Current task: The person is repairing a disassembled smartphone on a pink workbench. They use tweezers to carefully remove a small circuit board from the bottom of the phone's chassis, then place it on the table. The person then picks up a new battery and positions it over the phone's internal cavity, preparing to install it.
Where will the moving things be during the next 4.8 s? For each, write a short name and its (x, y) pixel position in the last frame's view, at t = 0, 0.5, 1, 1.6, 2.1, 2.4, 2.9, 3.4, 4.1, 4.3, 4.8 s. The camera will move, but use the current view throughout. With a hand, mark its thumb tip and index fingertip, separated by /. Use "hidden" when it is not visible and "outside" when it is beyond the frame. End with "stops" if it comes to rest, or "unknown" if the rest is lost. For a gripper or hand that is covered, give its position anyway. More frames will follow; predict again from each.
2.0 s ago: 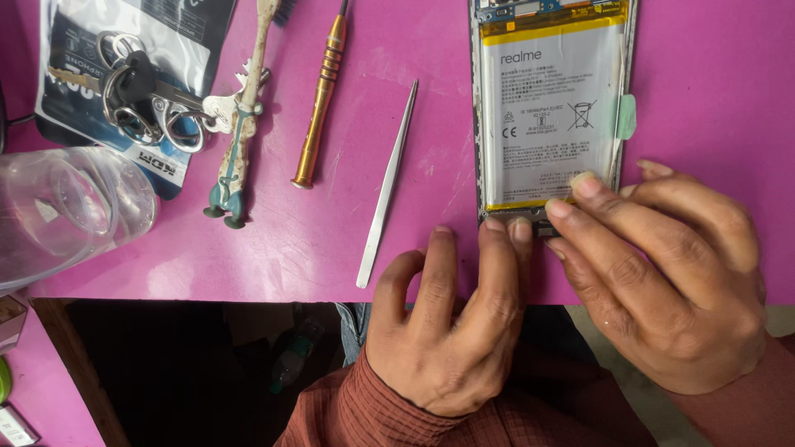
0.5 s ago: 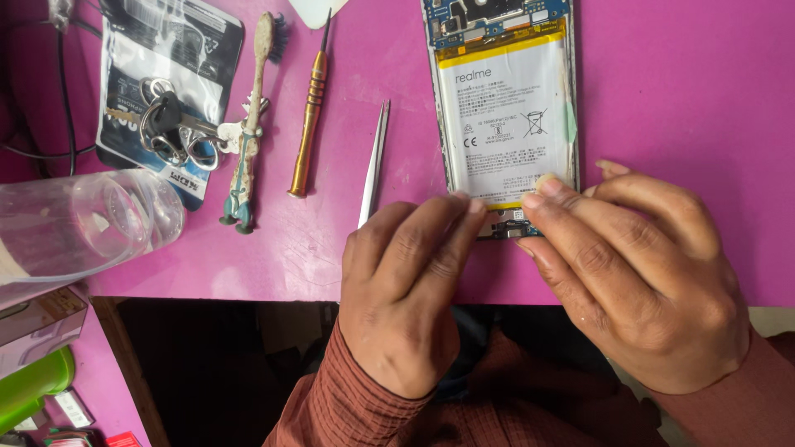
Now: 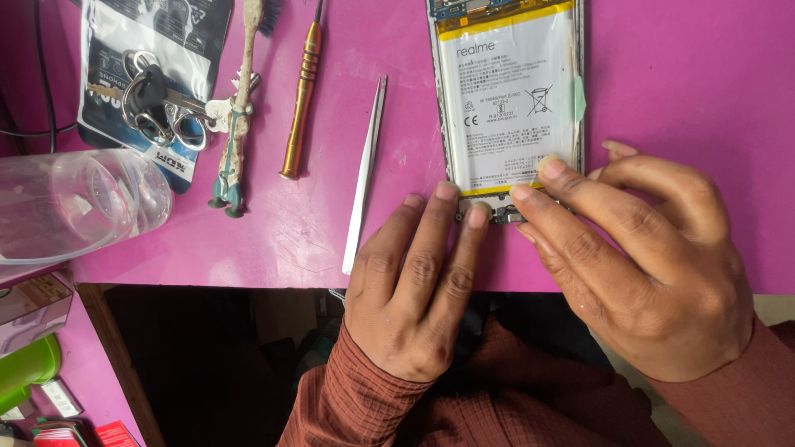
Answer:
small black and silver board cover: (494, 209) (496, 203) (492, 203) (492, 191) (509, 205) (504, 199) (504, 200) (505, 205) (504, 206) (504, 205) (504, 198)
left hand: (456, 241)/(477, 195) (451, 246)/(471, 199) (449, 238)/(458, 193) (461, 256)/(465, 200) (462, 261)/(477, 205) (454, 251)/(471, 204) (463, 249)/(478, 201) (458, 243)/(474, 203) (451, 241)/(474, 196) (453, 242)/(476, 196) (454, 235)/(462, 195)
right hand: (535, 223)/(521, 189) (550, 221)/(516, 199) (558, 219)/(513, 207) (546, 210)/(511, 197) (539, 217)/(540, 195) (540, 215)/(533, 198) (538, 216)/(530, 198) (536, 218)/(538, 201) (554, 228)/(536, 202) (549, 226)/(536, 204) (568, 222)/(532, 200)

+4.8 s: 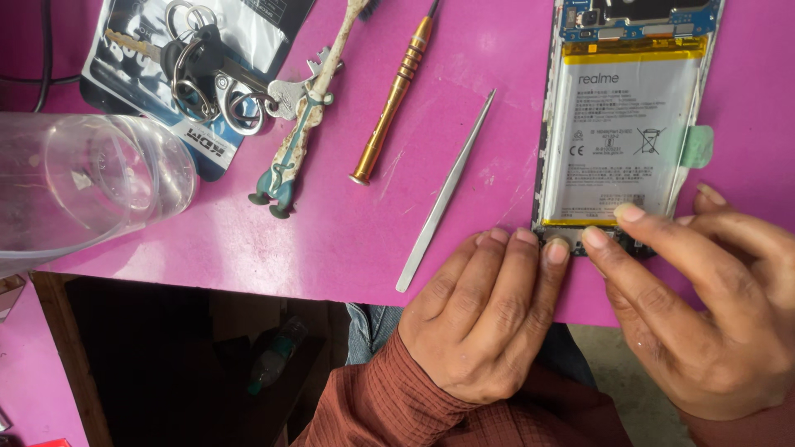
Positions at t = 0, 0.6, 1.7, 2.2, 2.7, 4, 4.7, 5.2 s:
small black and silver board cover: (571, 237) (577, 251) (583, 269) (585, 272) (583, 265) (573, 249) (571, 263) (566, 274)
left hand: (531, 271)/(557, 235) (511, 241)/(546, 238) (516, 260)/(555, 247) (518, 270)/(546, 268) (509, 257)/(548, 258) (495, 243)/(534, 245) (524, 247)/(553, 238) (516, 268)/(560, 260)
right hand: (612, 263)/(589, 240) (620, 286)/(590, 271) (607, 298)/(635, 278) (633, 291)/(618, 266) (625, 299)/(596, 293) (616, 286)/(581, 272) (591, 306)/(578, 288) (587, 294)/(606, 276)

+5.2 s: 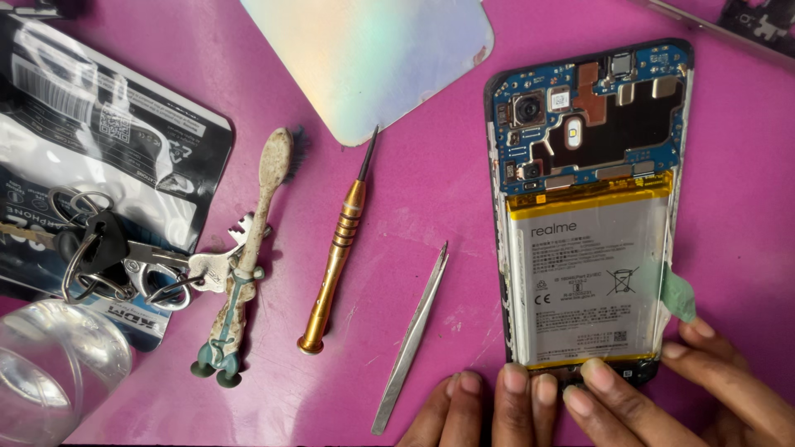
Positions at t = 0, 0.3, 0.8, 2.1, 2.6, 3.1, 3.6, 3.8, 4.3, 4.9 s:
small black and silver board cover: (560, 376) (556, 371) (551, 364) (443, 390) outside outside outside outside outside (472, 443)
left hand: (506, 375)/(546, 380) (529, 374)/(541, 369) (509, 387)/(527, 364) (455, 432)/(412, 415) outside outside outside outside outside outside
right hand: (589, 388)/(606, 371) (586, 395)/(592, 380) (585, 372)/(585, 357) outside outside outside/(550, 433) outside outside outside outside

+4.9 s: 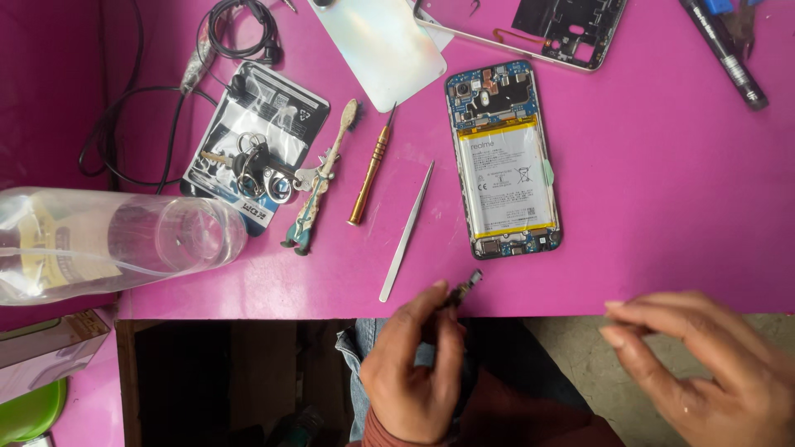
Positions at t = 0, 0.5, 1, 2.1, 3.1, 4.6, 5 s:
small black and silver board cover: (460, 292) (435, 213) (433, 203) stops
silver battery with yellow edges: (507, 178) (507, 178) (508, 156) (513, 165) (500, 171) (502, 158) (491, 179)
opened smartphone chassis: (503, 159) (503, 159) (508, 143) (518, 147) (521, 155) (581, 163) (572, 165)
left hand: (446, 313)/(440, 289) (420, 234)/(412, 217) (590, 181)/(530, 194) (561, 169)/(535, 170) (498, 172)/(488, 185) (476, 192)/(478, 164) (477, 232)/(509, 192)
right hand: (606, 326)/(614, 307) (545, 197)/(574, 181) (567, 204)/(567, 167) (571, 186)/(583, 140) (562, 190)/(567, 175) (590, 219)/(595, 205) (581, 223)/(587, 207)

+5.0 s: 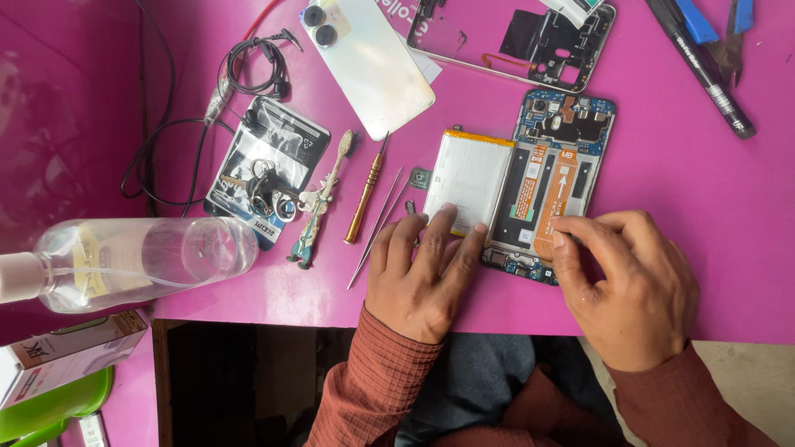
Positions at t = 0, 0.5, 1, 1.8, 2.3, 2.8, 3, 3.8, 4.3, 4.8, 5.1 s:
small black and silver board cover: (411, 209) (411, 209) (407, 251) (416, 257) (506, 349) (521, 349) (517, 348) (515, 363) (522, 380) stops
opened smartphone chassis: (548, 186) (536, 208) stops
left hand: (454, 252)/(477, 217) (382, 318)/(376, 298) (414, 297)/(414, 254) (407, 289)/(410, 260) (482, 375)/(466, 326) (500, 371)/(486, 346) (522, 376)/(492, 336) (516, 401)/(514, 367) (497, 394)/(521, 395) (496, 388)/(519, 394) (509, 403)/(525, 405)
right hand: (558, 242)/(563, 226) (591, 242)/(596, 234) (589, 261)/(593, 258) (604, 260)/(612, 265) (518, 403)/(520, 359) (541, 395)/(542, 384) (537, 395)/(537, 386) (545, 389)/(535, 355) (555, 392)/(545, 380) (559, 391)/(547, 374) (555, 394)/(549, 381)

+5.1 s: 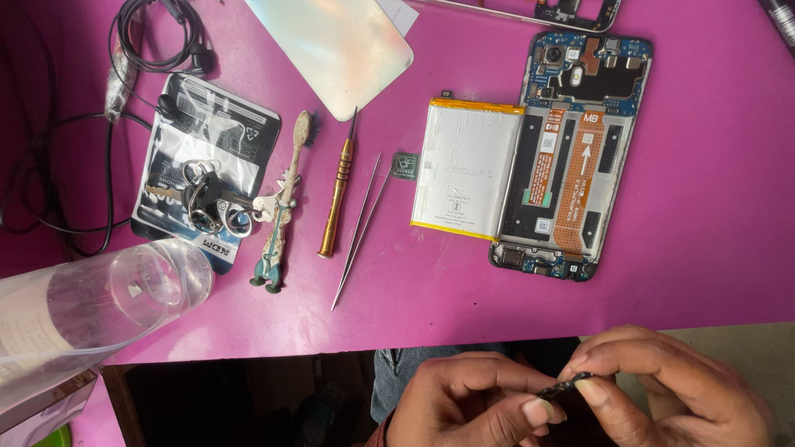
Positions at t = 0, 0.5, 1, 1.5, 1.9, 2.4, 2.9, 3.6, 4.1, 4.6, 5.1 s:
small black and silver board cover: (562, 387) (509, 287) (532, 257) (533, 257) (516, 264) (523, 269) (518, 267) stops
left hand: (536, 404)/(552, 396) (485, 316)/(478, 273) (488, 278)/(504, 221) (490, 275)/(507, 219) (483, 293)/(487, 262) (480, 308)/(499, 269) (485, 306)/(500, 267) (489, 302)/(500, 268) (490, 297)/(508, 259) (499, 280)/(508, 259) (510, 290)/(511, 259)
right hand: (589, 383)/(581, 367) (594, 316)/(626, 289) (543, 297)/(559, 252) (542, 292)/(558, 251) (538, 300)/(556, 258) (563, 313)/(549, 288) (550, 301)/(546, 276) (543, 300)/(542, 275) (545, 307)/(544, 276) (546, 308)/(548, 265) (553, 315)/(543, 270)

